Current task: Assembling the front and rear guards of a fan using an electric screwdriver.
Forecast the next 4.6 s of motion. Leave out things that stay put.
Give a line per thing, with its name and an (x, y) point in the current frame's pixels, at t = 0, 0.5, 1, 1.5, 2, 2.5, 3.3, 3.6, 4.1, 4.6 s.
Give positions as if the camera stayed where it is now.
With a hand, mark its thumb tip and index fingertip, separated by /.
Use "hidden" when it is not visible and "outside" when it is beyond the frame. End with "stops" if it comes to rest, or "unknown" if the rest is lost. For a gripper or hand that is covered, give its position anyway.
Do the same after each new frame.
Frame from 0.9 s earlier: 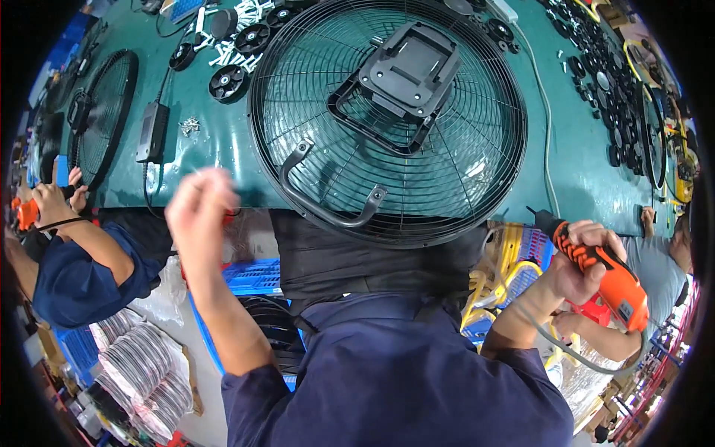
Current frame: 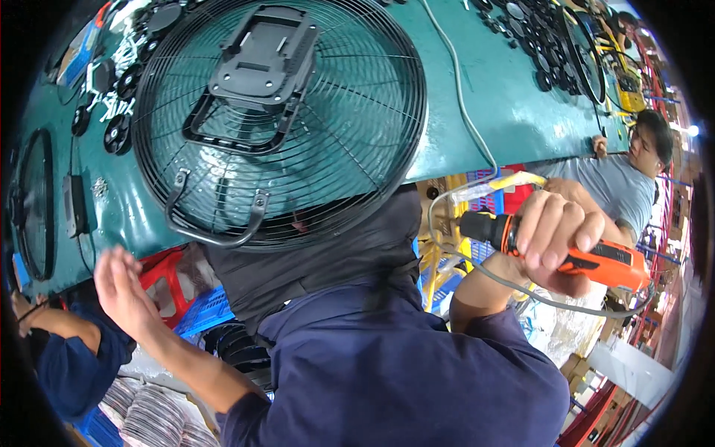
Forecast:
orange electric screwdriver: (555, 248) (477, 269) (476, 267) (482, 258) (477, 268) (448, 261) (421, 270) (427, 285) (488, 243) (490, 203)
small silver screw: hidden hidden hidden (328, 276) (348, 229) (332, 233) stops
left hand: (113, 261)/(111, 251) (287, 268)/(309, 283) (299, 271)/(318, 281) (315, 274)/(331, 268) (334, 232)/(357, 251) (320, 237)/(333, 228) (329, 234)/(339, 225) (329, 234)/(339, 226) (320, 236)/(333, 213) (277, 259)/(313, 221)
right hand: (584, 298)/(587, 241) (520, 327)/(493, 262) (521, 315)/(485, 258) (532, 301)/(498, 247) (481, 327)/(467, 250) (400, 321)/(385, 232) (393, 319)/(392, 246) (389, 325)/(371, 280) (509, 305)/(480, 274) (489, 207)/(466, 183)

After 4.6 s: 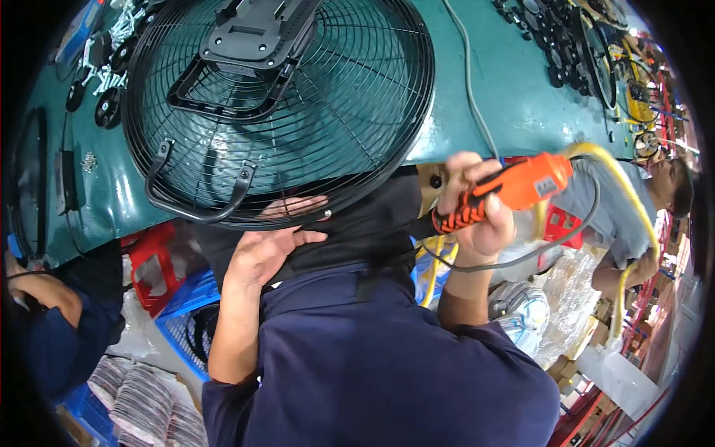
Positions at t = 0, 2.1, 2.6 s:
orange electric screwdriver: (497, 194) (540, 265) (477, 291)
black fan with wire guards: (278, 98) (302, 86) (302, 86)
left hand: (267, 239)/(308, 200) (230, 243)/(240, 235) (293, 231)/(316, 241)
right hand: (497, 199)/(474, 171) (580, 329)/(584, 281) (510, 368)/(500, 302)

